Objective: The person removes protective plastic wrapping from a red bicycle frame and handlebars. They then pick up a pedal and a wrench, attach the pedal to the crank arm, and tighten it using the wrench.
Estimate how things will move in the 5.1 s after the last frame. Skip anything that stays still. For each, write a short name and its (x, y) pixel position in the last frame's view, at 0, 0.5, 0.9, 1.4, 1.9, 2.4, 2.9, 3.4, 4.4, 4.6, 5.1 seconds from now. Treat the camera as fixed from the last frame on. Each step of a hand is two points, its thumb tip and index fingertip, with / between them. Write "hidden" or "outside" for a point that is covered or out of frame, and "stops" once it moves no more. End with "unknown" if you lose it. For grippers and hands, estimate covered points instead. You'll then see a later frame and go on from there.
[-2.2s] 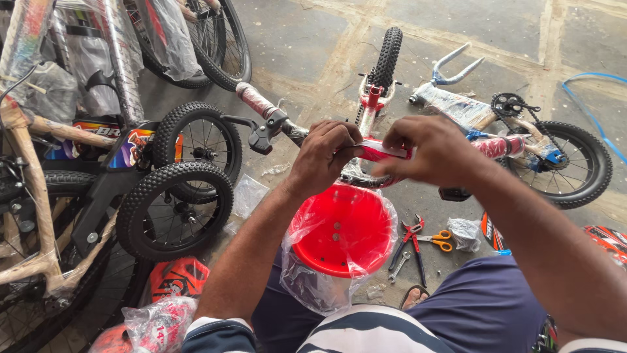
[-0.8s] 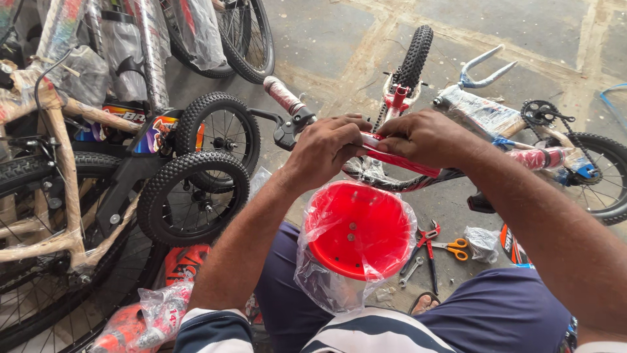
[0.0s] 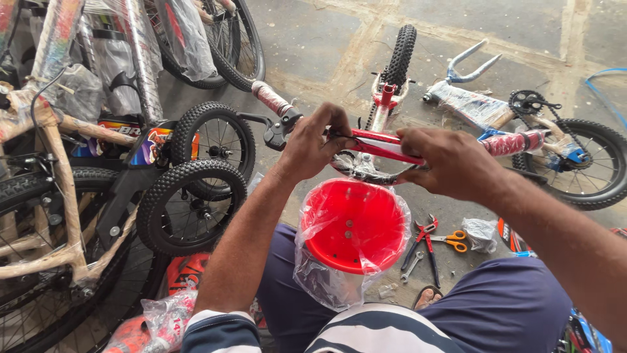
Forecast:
red and white child's bicycle: (373, 132) (377, 128) (377, 127) (378, 129) (384, 127) (384, 128) (381, 121) (381, 126) (371, 137) (376, 134) (376, 127)
red handlebar pad: (382, 145) (384, 142) (384, 142) (385, 147) (388, 146) (388, 149) (381, 149) (375, 150) (367, 151) (371, 153) (373, 146)
left hand: (352, 141)/(342, 127) (355, 143)/(361, 134) (358, 141)/(361, 135) (361, 138)/(358, 124) (383, 164)/(376, 123) (379, 138)/(380, 131) (384, 134)/(376, 141) (391, 146)/(389, 145) (337, 166)/(327, 128) (339, 167)/(328, 123) (336, 154)/(319, 131)
right hand: (397, 180)/(405, 147) (403, 165)/(416, 160) (403, 149)/(411, 151) (404, 153)/(404, 136) (411, 143)/(404, 139) (423, 176)/(430, 160) (426, 193)/(427, 152) (423, 192)/(426, 157) (415, 175)/(416, 141) (419, 175)/(413, 150) (396, 192)/(400, 132)

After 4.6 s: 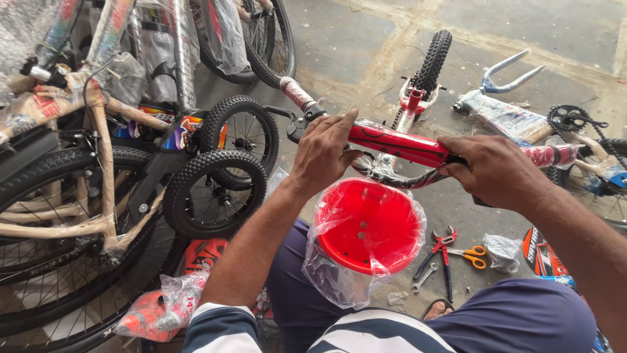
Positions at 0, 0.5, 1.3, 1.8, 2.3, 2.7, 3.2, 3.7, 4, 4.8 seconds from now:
red and white child's bicycle: (402, 126) (402, 118) (407, 115) (411, 121) (411, 120) (405, 121) (397, 123) (418, 133) (414, 154) (416, 154)
red handlebar pad: (395, 143) (397, 137) (400, 132) (414, 144) (413, 140) (393, 139) stops
left hand: (361, 156)/(353, 111) (359, 143)/(344, 119) (373, 151)/(373, 109) (396, 132)/(389, 134) (395, 131)/(388, 128) (347, 164)/(329, 146) (336, 149)/(337, 145) (386, 174)/(383, 164) (341, 183)/(340, 195) (336, 188)/(326, 190)
right hand: (442, 170)/(439, 144) (417, 185)/(427, 125) (420, 163)/(430, 136) (425, 171)/(435, 150) (420, 182)/(453, 161) (548, 201)/(575, 189) (408, 209)/(416, 199) (393, 182)/(417, 175) (430, 181)/(441, 190) (431, 182)/(440, 184)

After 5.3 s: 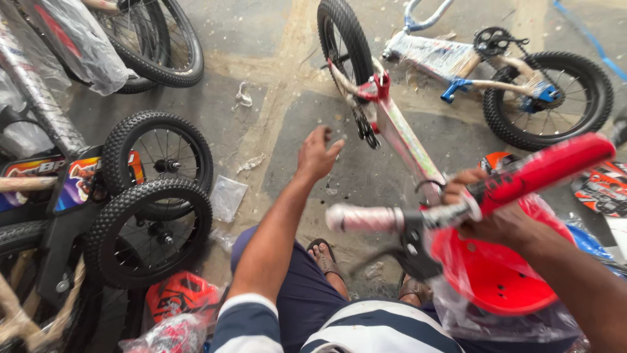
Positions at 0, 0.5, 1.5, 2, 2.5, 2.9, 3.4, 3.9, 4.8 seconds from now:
red and white child's bicycle: (407, 142) (410, 178) (425, 141) (430, 119) (426, 119) (423, 120) (429, 116) (429, 115) (262, 193)
red handlebar pad: (542, 174) (542, 174) outside hidden hidden hidden hidden hidden hidden
left hand: (340, 144)/(328, 133) (399, 104)/(388, 99) (356, 114)/(352, 120) (373, 135)/(367, 140) (371, 132)/(371, 125) (361, 130)/(366, 124) (367, 127)/(367, 126) (365, 125)/(365, 126) (255, 286)/(250, 286)
right hand: (450, 221)/(446, 205) (446, 296)/(456, 282) outside unknown

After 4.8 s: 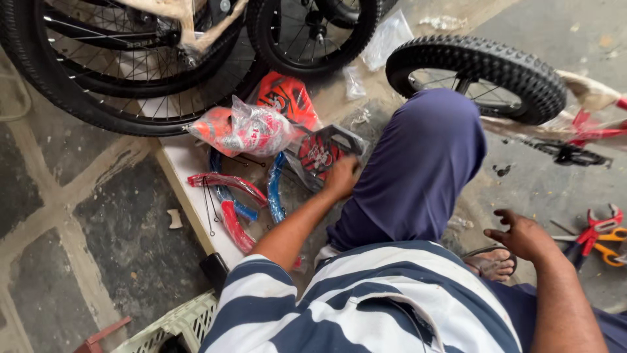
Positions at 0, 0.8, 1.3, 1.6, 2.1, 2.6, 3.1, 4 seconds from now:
long red plastic-wrapped mudguard: (236, 228) (236, 228) (236, 228) (236, 228) (285, 262) (297, 271) hidden outside
short red plastic-wrapped mudguard: (230, 181) (238, 183) (255, 193) (255, 193) (255, 193) (255, 193) (255, 193) hidden
left hand: (363, 165)/(358, 161) (223, 176)/(217, 183) (238, 195)/(225, 197) (221, 182)/(222, 183) (260, 219)/(235, 219) (275, 214)/(268, 204) (527, 190)/(472, 144) (584, 162)/outside
right hand: (489, 228)/(503, 208) (519, 249)/(545, 234) (525, 271)/(553, 274) unknown

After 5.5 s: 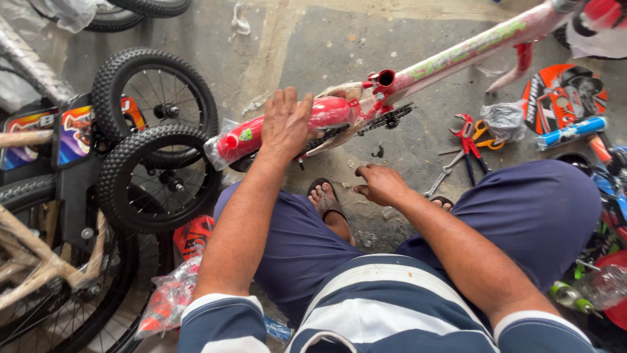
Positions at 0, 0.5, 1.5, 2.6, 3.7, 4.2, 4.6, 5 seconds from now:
long red plastic-wrapped mudguard: (279, 126) (294, 122) stops
silver and black brake caliper: hidden hidden hidden (504, 230) (519, 163) stops
silver and black brake caliper: hidden hidden hidden hidden hidden (564, 238) outside (424, 178)
left hand: (320, 137)/(310, 95) (317, 140)/(313, 89) (360, 189)/(366, 164) (401, 212)/(410, 199) (378, 206)/(371, 183) (377, 206)/(371, 183) (394, 209)/(388, 188) (404, 163)/(417, 175)
right hand: (355, 190)/(359, 175) (432, 225)/(439, 204) (553, 221)/(569, 223) (521, 255)/(530, 243) (535, 218)/(556, 210) (564, 242)/(586, 238) outside (455, 202)/(453, 192)

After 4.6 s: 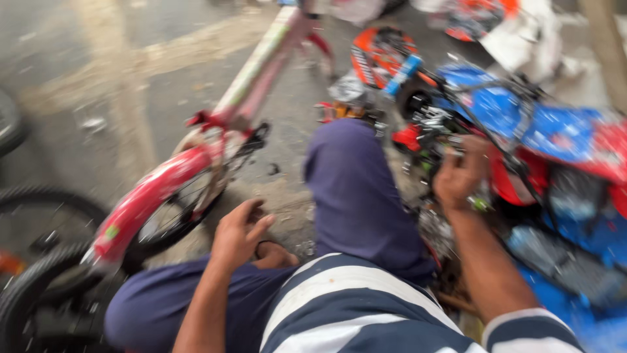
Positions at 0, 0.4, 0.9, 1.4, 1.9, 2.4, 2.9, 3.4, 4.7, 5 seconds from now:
silver and black brake caliper: (454, 150) (261, 182) (252, 199) (248, 198) (245, 199) (245, 200) (247, 200) (203, 190) (191, 165) (192, 163)
left hand: (271, 217)/(262, 202) (241, 179)/(265, 180) (249, 197)/(252, 190) (244, 194)/(247, 188) (241, 192)/(245, 190) (242, 193)/(244, 192) (244, 193)/(247, 191) (201, 188)/(195, 174) (224, 178)/(221, 174) (220, 178)/(218, 173)
right hand: (448, 144)/(454, 138) (288, 188)/(275, 182) (260, 188)/(264, 191) (257, 195)/(254, 192) (256, 193)/(252, 192) (258, 194)/(255, 194) (255, 191)/(253, 193) (263, 164)/(263, 162) (240, 169)/(241, 162) (237, 161)/(239, 162)

